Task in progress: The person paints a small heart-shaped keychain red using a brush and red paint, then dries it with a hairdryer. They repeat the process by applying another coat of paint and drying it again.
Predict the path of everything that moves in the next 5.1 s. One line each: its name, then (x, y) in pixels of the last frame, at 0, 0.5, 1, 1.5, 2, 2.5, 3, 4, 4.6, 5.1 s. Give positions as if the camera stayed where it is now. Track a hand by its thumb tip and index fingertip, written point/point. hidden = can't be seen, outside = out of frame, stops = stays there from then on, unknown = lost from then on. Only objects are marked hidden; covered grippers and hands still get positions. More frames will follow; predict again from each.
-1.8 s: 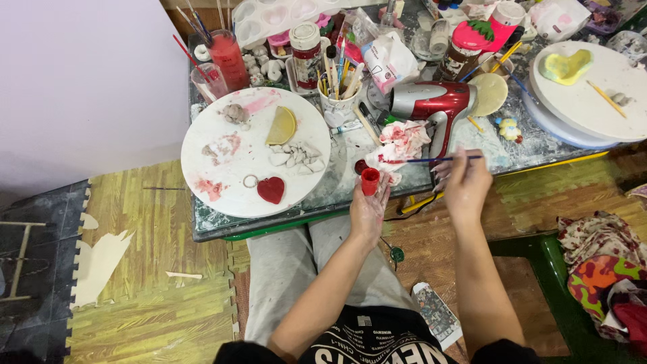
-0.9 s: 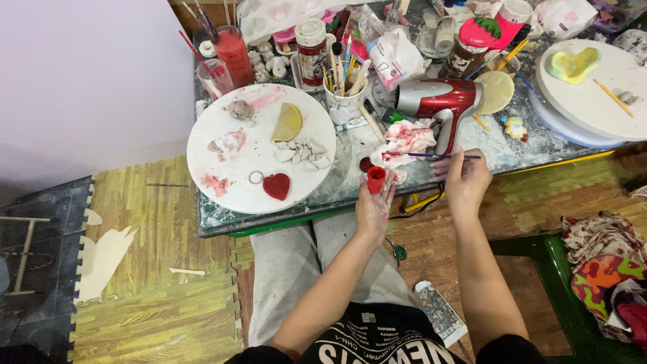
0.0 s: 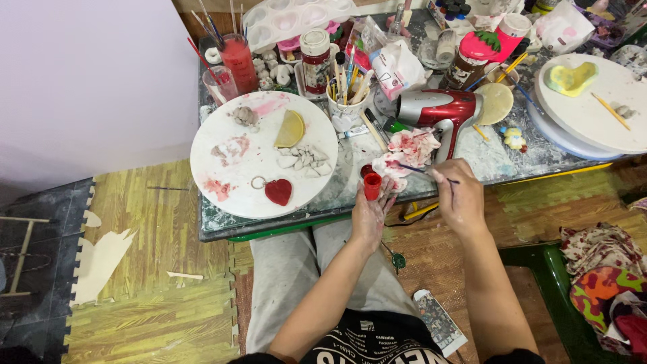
blue-handled paintbrush: (423, 172) (431, 164) (449, 169) (409, 264) (381, 246) (353, 213) (326, 218) (325, 215) (329, 212) (332, 212)
small red paint bottle: (372, 187) (371, 188) (367, 194) (318, 226) (305, 230) (244, 228) (262, 224) (271, 225) stops
left hand: (358, 184)/(379, 175) (358, 185)/(376, 175) (354, 187)/(381, 180) (289, 209)/(321, 221) (270, 215)/(306, 228) (216, 231)/(248, 222) (240, 225)/(259, 214) (248, 225)/(265, 211) (251, 225)/(265, 206) (253, 224)/(261, 202)
right hand: (433, 175)/(428, 177) (448, 150)/(443, 164) (489, 166)/(476, 170) (469, 289)/(447, 270) (423, 256)/(414, 245) (392, 219)/(384, 217) (342, 216)/(336, 219) (336, 213)/(332, 216) (338, 210)/(331, 213) (342, 210)/(338, 211)

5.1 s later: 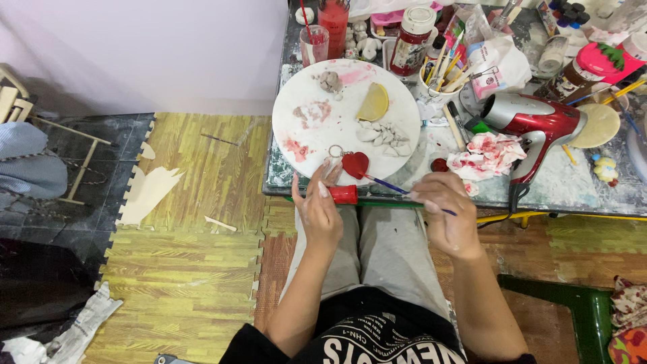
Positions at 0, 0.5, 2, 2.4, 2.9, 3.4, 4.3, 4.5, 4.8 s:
blue-handled paintbrush: (406, 193) (394, 188) (408, 175) (407, 176) (401, 170) (423, 170) (407, 178) stops
right hand: (420, 194)/(414, 193) (410, 189)/(403, 188) (421, 178)/(413, 179) (424, 175)/(416, 178) (424, 176)/(420, 180) (450, 164)/(438, 170) (429, 179)/(423, 192) (433, 181)/(426, 194) (433, 176)/(426, 186)

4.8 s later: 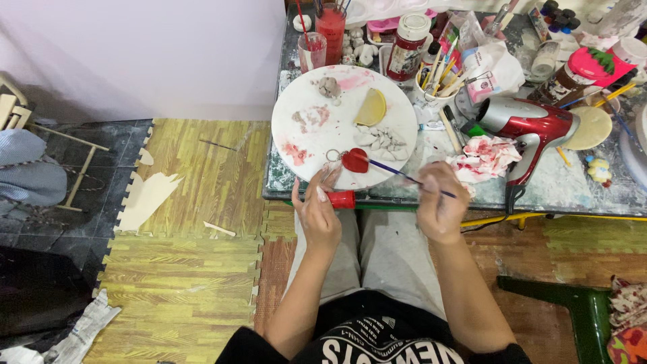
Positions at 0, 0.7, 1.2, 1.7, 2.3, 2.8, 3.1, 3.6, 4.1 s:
blue-handled paintbrush: (404, 176) (407, 179) (402, 175) (408, 182) (407, 176) (412, 166) (420, 175) (409, 171) (406, 164)
right hand: (427, 177)/(421, 187) (438, 170)/(425, 178) (436, 170)/(424, 179) (428, 173)/(417, 180) (430, 167)/(421, 173) (441, 152)/(428, 164) (450, 163)/(436, 172) (437, 162)/(428, 165) (433, 159)/(423, 166)

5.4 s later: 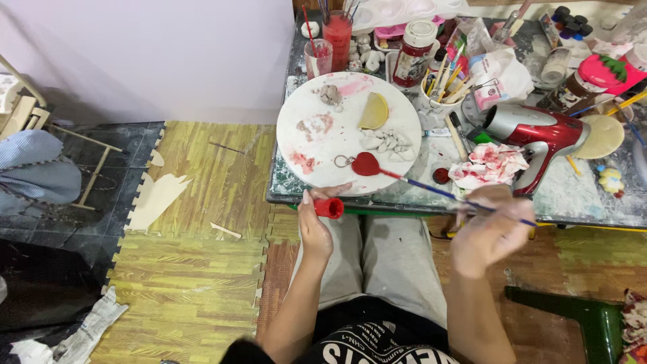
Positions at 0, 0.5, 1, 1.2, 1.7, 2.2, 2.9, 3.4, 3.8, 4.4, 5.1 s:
blue-handled paintbrush: (453, 197) (416, 182) (417, 185) (410, 186) (410, 179) (411, 179) (409, 170) (400, 168) (414, 180) (404, 194) (390, 187)
red heart keychain: (365, 164) (365, 164) (365, 164) (365, 164) (365, 164) (365, 164) (365, 164) (365, 164) (365, 164) (354, 179) (360, 180)
right hand: (503, 203)/(484, 205) (436, 185)/(423, 188) (430, 175)/(419, 180) (428, 175)/(417, 181) (430, 172)/(420, 178) (432, 172)/(421, 179) (434, 170)/(422, 177) (420, 169)/(411, 176) (431, 168)/(420, 175) (423, 186)/(414, 192) (412, 189)/(406, 194)

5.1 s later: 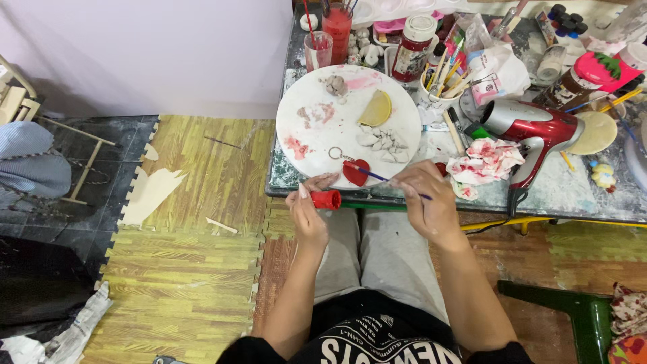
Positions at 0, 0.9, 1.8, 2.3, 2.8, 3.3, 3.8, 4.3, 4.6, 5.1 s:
blue-handled paintbrush: (388, 180) (419, 178) (415, 166) (422, 170) (416, 197) (418, 202) (424, 147) (422, 128) (418, 127) (405, 139)
right hand: (409, 182)/(403, 188) (446, 164)/(432, 173) (450, 152)/(437, 162) (458, 155)/(441, 166) (440, 199)/(427, 201) (457, 198)/(440, 204) (455, 117)/(449, 135) (440, 94)/(431, 113) (436, 93)/(430, 113) (435, 103)/(427, 122)

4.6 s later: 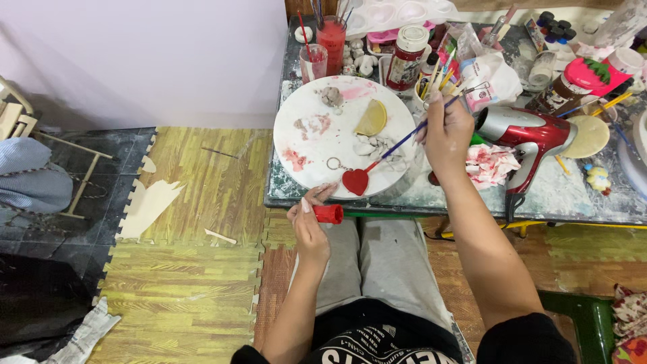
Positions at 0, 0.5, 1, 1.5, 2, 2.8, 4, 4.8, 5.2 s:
blue-handled paintbrush: (412, 133) (399, 145) (405, 151) (436, 99) (331, 31) hidden hidden hidden hidden
small red paint bottle: (327, 213) (327, 213) (331, 215) (319, 209) (303, 195) (344, 193) (398, 206) (403, 215) (419, 206)
black paint bottle cap: (433, 179) (433, 179) (433, 179) (433, 179) (433, 179) (433, 179) (420, 205) (425, 216) (439, 205)
left hand: (305, 202)/(324, 192) (308, 201)/(327, 203) (309, 201)/(327, 190) (295, 199)/(318, 202) (283, 187)/(310, 192) (326, 189)/(347, 189) (393, 212)/(389, 200) (403, 216)/(398, 215) (416, 219)/(411, 198)
right hand: (429, 100)/(423, 120) (427, 110)/(421, 129) (440, 122)/(428, 139) (483, 89)/(474, 95) (321, 24)/(338, 13) (431, 193)/(437, 159) (422, 223)/(434, 175) (433, 225)/(435, 199) (443, 220)/(443, 189)

